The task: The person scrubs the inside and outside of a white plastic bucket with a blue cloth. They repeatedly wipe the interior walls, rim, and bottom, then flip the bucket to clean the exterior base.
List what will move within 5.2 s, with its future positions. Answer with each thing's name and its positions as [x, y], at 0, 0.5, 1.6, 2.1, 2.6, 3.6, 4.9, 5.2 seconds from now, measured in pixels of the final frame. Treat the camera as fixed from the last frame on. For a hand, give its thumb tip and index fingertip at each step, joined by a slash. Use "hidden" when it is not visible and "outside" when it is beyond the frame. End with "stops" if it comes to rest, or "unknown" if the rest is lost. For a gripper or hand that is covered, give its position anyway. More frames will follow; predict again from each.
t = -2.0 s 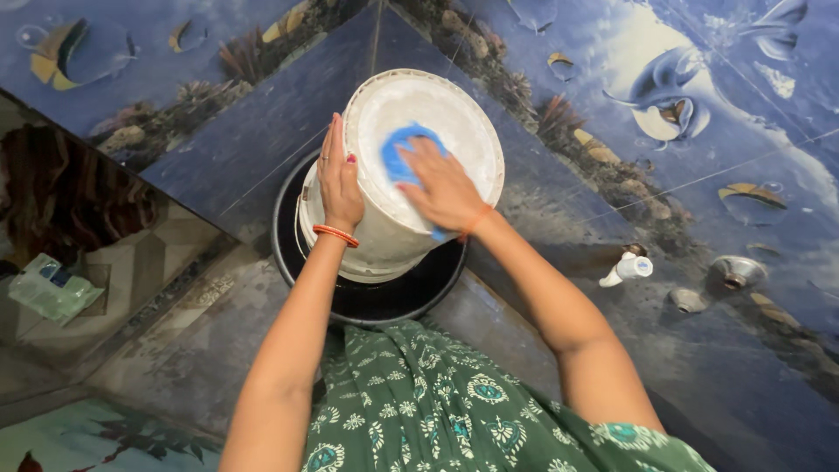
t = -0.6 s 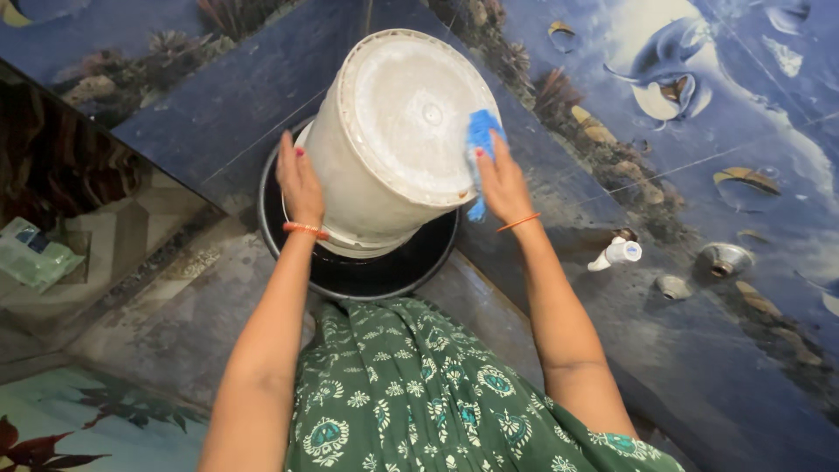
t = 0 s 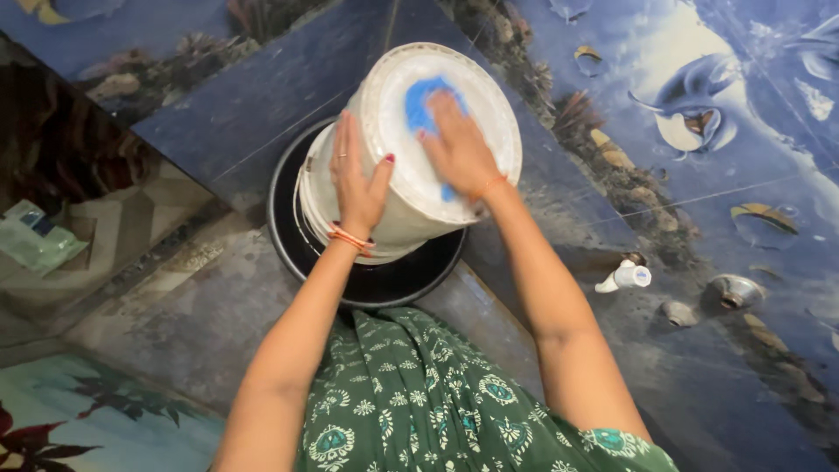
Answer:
white plastic bucket: [409, 155] [411, 156] [425, 156] [422, 146] [421, 145] [430, 159] [435, 171] [432, 174]
blue scrubbing cloth: [430, 108] [404, 38] [373, 66] [433, 25] [466, 39] [528, 89] [405, 75] [438, 60]
left hand: [389, 162]/[350, 120] [396, 157]/[355, 114] [400, 158]/[361, 112] [398, 155]/[359, 109] [401, 155]/[362, 107] [433, 227]/[367, 186] [410, 165]/[381, 120] [408, 160]/[378, 117]
right hand: [421, 138]/[427, 98] [392, 51]/[402, 41] [383, 51]/[386, 55] [442, 14]/[447, 26] [472, 25]/[476, 40] [522, 89]/[528, 90] [422, 68]/[419, 71] [452, 53]/[453, 65]

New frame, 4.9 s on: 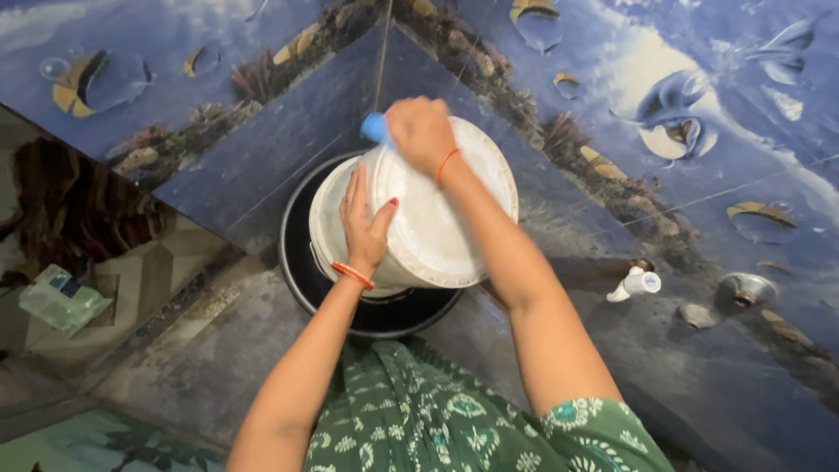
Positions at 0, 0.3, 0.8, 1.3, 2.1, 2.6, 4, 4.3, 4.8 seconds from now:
blue scrubbing cloth: [378, 127] [408, 109] [444, 107] [442, 110] [370, 127] [413, 112] [441, 127] [392, 121] [445, 121]
left hand: [392, 207]/[361, 170] [390, 203]/[358, 167] [387, 205]/[357, 167] [382, 201]/[352, 163] [382, 204]/[354, 167] [385, 205]/[357, 166] [378, 259]/[328, 250] [374, 208]/[338, 175] [368, 201]/[345, 175]
right hand: [392, 120]/[391, 122] [419, 102]/[423, 111] [456, 103]/[455, 109] [452, 100]/[450, 99] [382, 120]/[386, 124] [426, 103]/[423, 108] [432, 141]/[441, 128] [393, 123]/[401, 130] [449, 115]/[450, 121]

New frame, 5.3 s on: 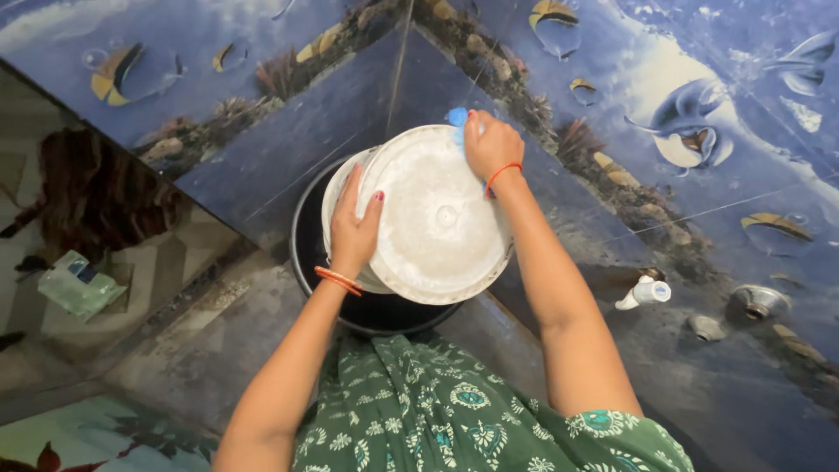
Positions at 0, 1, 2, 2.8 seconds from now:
blue scrubbing cloth: [458, 121] [401, 117] [346, 148] [448, 117]
right hand: [467, 114]/[468, 117] [412, 117]/[417, 116] [364, 141]/[371, 141] [459, 108]/[458, 114]

